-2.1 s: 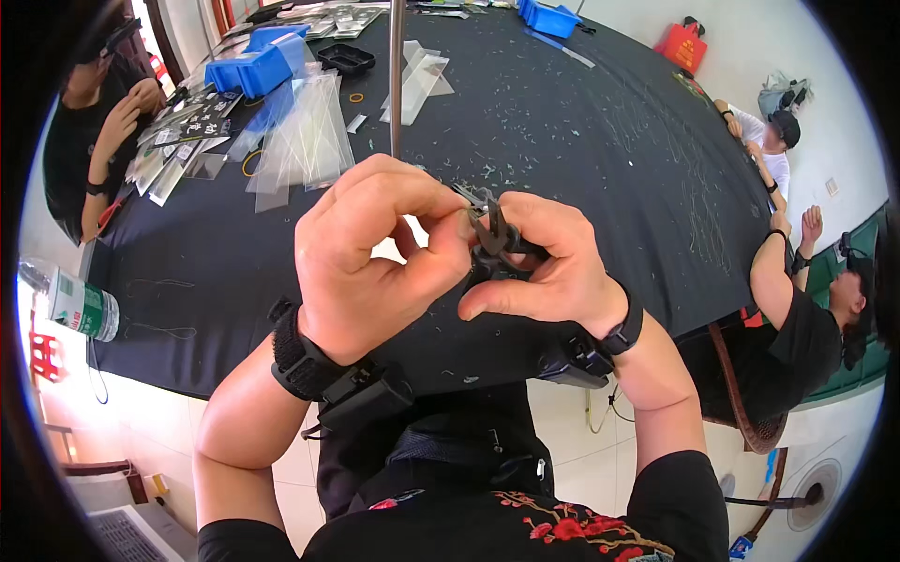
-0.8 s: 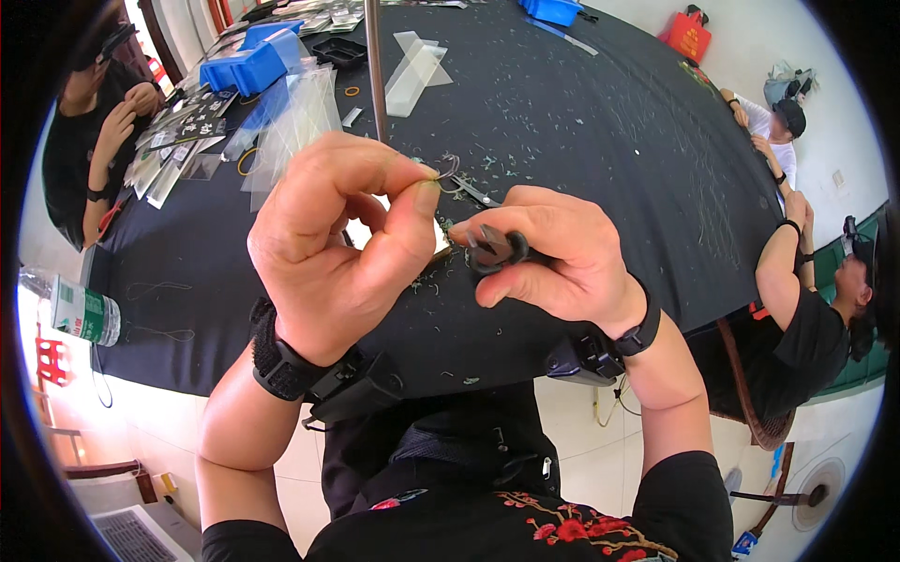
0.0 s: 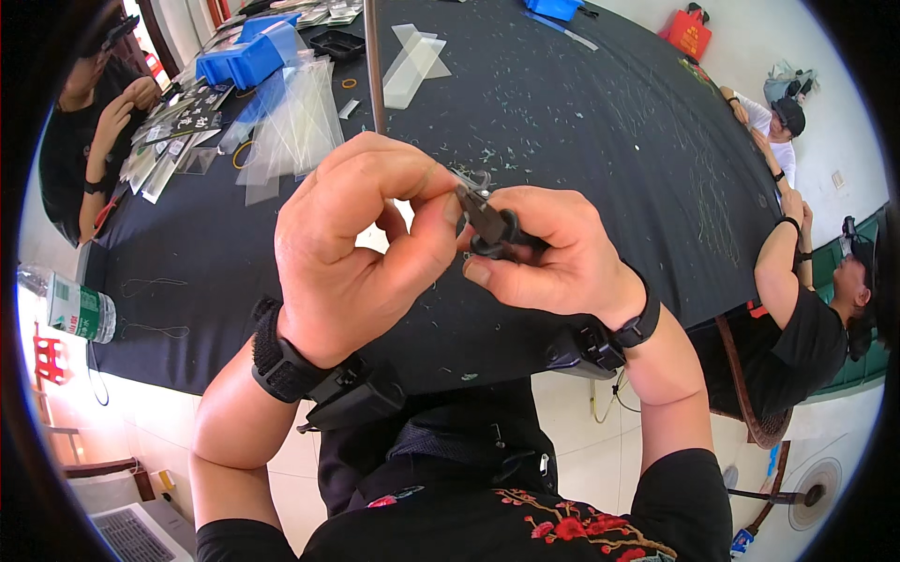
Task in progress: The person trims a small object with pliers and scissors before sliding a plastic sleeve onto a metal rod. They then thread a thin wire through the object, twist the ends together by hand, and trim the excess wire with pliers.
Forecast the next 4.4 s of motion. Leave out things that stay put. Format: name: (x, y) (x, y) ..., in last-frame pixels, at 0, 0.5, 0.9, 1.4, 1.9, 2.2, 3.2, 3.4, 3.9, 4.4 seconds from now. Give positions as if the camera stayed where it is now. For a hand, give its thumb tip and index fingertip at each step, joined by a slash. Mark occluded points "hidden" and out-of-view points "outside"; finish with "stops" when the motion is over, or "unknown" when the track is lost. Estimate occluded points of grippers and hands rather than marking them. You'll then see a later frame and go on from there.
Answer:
small fishing hook rig with green line: (465, 187) (424, 133) (456, 154) (476, 171) (421, 129) (427, 131) (463, 164) (473, 185) (443, 142) (470, 167)
pliers with blue and black handles: (495, 228) (527, 258) (502, 218) (496, 219) (463, 349) (491, 234) (495, 214) (485, 285) (497, 221) (498, 217)
left hand: (440, 200)/(443, 186) (370, 149)/(382, 126) (408, 176)/(418, 160) (427, 190)/(436, 173) (387, 139)/(391, 120) (391, 148)/(394, 123) (421, 182)/(433, 159) (421, 176)/(434, 158) (410, 162)/(414, 139) (428, 184)/(440, 164)
right hand: (475, 278)/(478, 246) (475, 321)/(468, 235) (477, 293)/(476, 217) (472, 285)/(478, 226) (476, 343)/(468, 324) (484, 292)/(465, 210) (481, 256)/(480, 228) (480, 292)/(473, 267) (479, 289)/(472, 207) (478, 300)/(481, 213)

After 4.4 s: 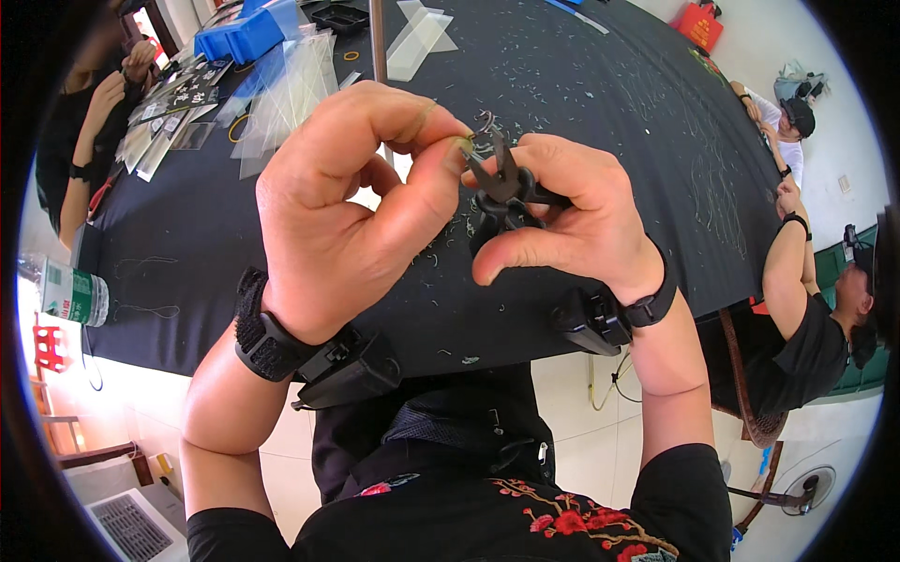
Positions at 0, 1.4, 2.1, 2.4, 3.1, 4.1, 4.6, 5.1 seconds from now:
small fishing hook rig with green line: (478, 132) (412, 88) (425, 81) (421, 79) (386, 39) (424, 73) (434, 68) (423, 63)
pliers with blue and black handles: (505, 190) (552, 133) (548, 140) stops
black scissors: (481, 164) (481, 164) (522, 118) outside (441, 58) (451, 91) (468, 92) (477, 94)
left hand: (431, 149)/(445, 127) (392, 118)/(390, 98) (407, 107)/(392, 93) (404, 103)/(393, 89) (375, 68)/(362, 59) (399, 101)/(393, 89) (407, 94)/(399, 71) (406, 97)/(405, 78)
right hand: (482, 278)/(487, 185) (529, 134)/(545, 113) (535, 163)/(529, 137) (535, 80)/outside (511, 178)/(486, 78) (461, 186)/(468, 80) (465, 165)/(468, 81) (469, 161)/(470, 85)

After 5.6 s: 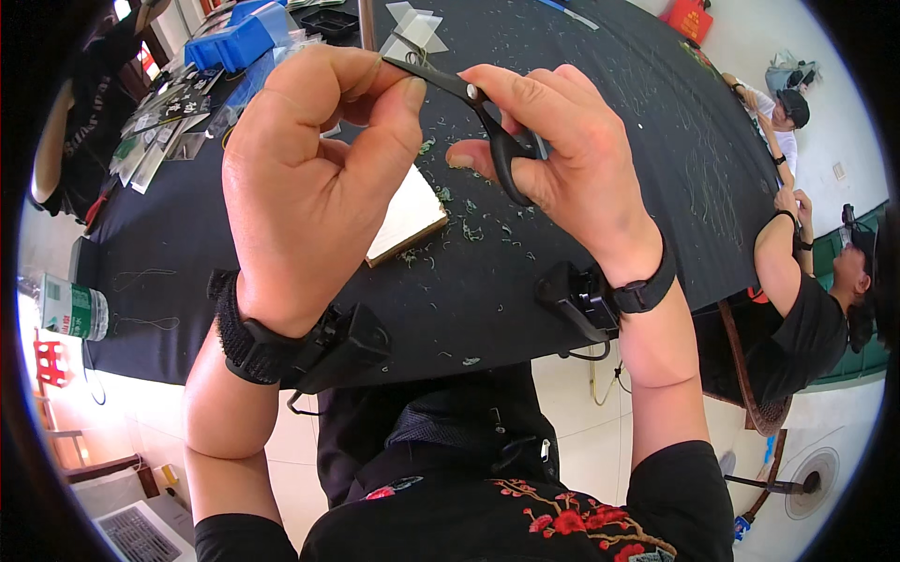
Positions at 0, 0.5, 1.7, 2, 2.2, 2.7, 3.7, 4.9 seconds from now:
small fishing hook rig with green line: (413, 62) (420, 60) (412, 69) (408, 70) (401, 69) (406, 69) (426, 107) (468, 138)
black scissors: (477, 98) (479, 99) (477, 106) (477, 106) (474, 111) (487, 129) (475, 124) (638, 95)
left hand: (397, 94)/(388, 82) (407, 87)/(402, 75) (405, 93)/(400, 78) (394, 94)/(391, 85) (389, 93)/(390, 82) (381, 87)/(389, 80) (390, 126)/(398, 98) (448, 144)/(452, 158)
right hand: (465, 163)/(465, 79) (465, 158)/(465, 79) (475, 155)/(473, 90) (477, 158)/(479, 96) (477, 163)/(478, 101) (446, 217)/(440, 86) (453, 190)/(453, 88) (507, 139)/(512, 47)

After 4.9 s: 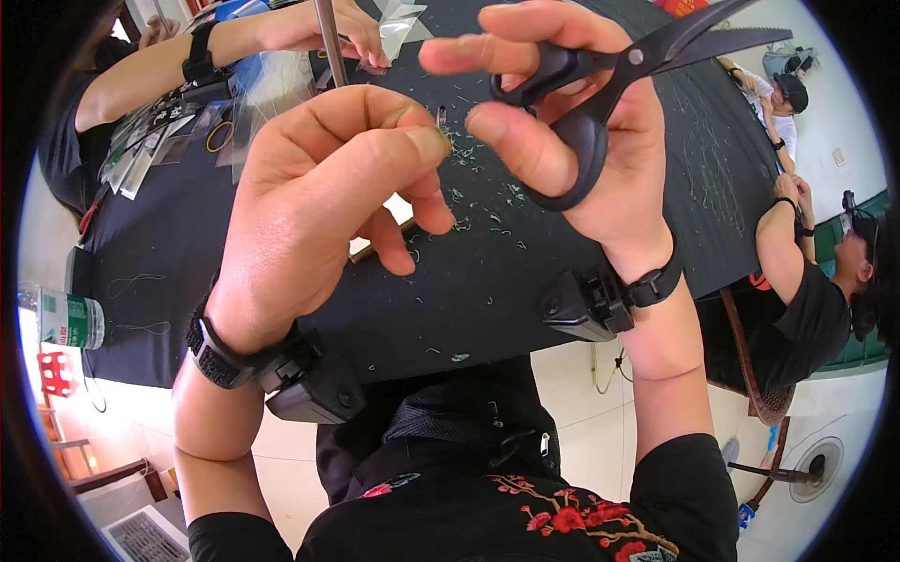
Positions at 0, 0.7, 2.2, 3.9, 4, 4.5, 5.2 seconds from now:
small fishing hook rig with green line: (442, 122) (436, 133) (434, 119) (409, 86) (411, 87) (406, 89) (390, 68)
black scissors: (626, 67) (603, 80) (626, 114) (456, 116) (456, 117) (455, 119) (474, 122)
left hand: (419, 130)/(426, 144) (407, 121)/(420, 128) (388, 135)/(388, 123) (364, 100)/(374, 82) (367, 101)/(377, 83) (372, 108)/(377, 86) (364, 92)/(363, 78)
right hand: (481, 121)/(485, 23) (473, 111)/(486, 46) (445, 167)/(497, 41) (438, 164)/(446, 72) (439, 163)/(445, 74) (443, 166)/(444, 90) (425, 189)/(448, 57)

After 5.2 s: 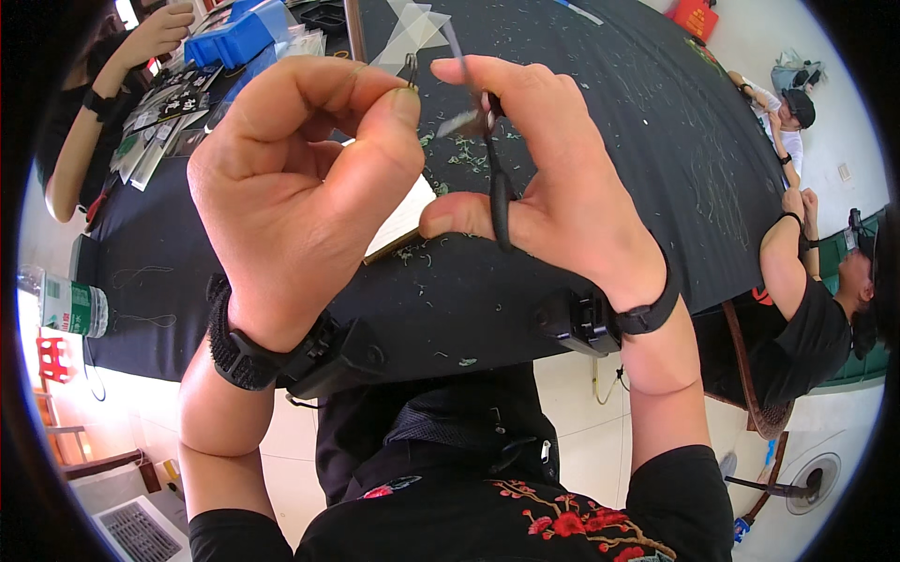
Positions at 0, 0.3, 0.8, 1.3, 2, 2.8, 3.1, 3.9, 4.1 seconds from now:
small fishing hook rig with green line: (411, 73) (423, 79) (419, 101) (465, 110) hidden hidden outside (389, 58) (393, 88)
black scissors: (489, 129) (494, 136) (478, 183) stops
left hand: (384, 95)/(383, 81) (385, 90)/(407, 94) (405, 118)/(394, 111) (437, 128)/(441, 114) (210, 195)/(264, 133) (309, 176)/(363, 188) (358, 177)/(397, 194) (396, 64)/(401, 24) (386, 85)/(393, 61)
right hand: (438, 193)/(466, 65) (471, 185)/(531, 140) (488, 150)/(483, 141) (481, 110)/(470, 110) unknown

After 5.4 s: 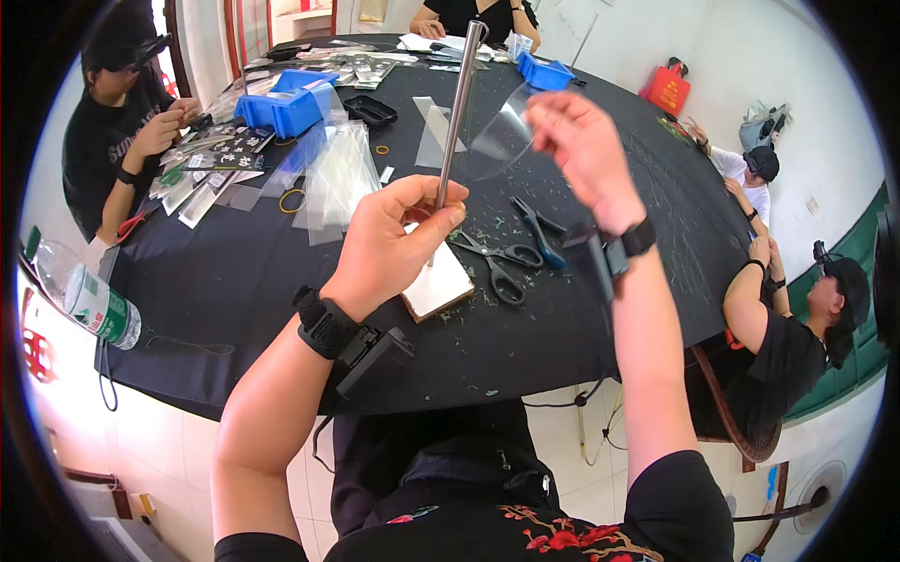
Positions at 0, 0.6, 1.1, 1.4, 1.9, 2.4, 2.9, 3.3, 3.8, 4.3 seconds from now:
small fishing hook rig with green line: (465, 197) (458, 206) stops
clear plastic sleeve: (502, 133) (479, 177) (535, 152) (522, 102) (513, 84) (513, 61) (684, 47) (613, 46) (565, 33) (541, 14)
right hand: (538, 109)/(531, 103) (468, 206)/(457, 205) (570, 65)/(569, 60) (607, 37)/(599, 30) (575, 41)/(583, 30) (609, 52)/(600, 18) (634, 50)/(634, 41) (606, 52)/(595, 55) (600, 33)/(588, 15) outside/(575, 4)

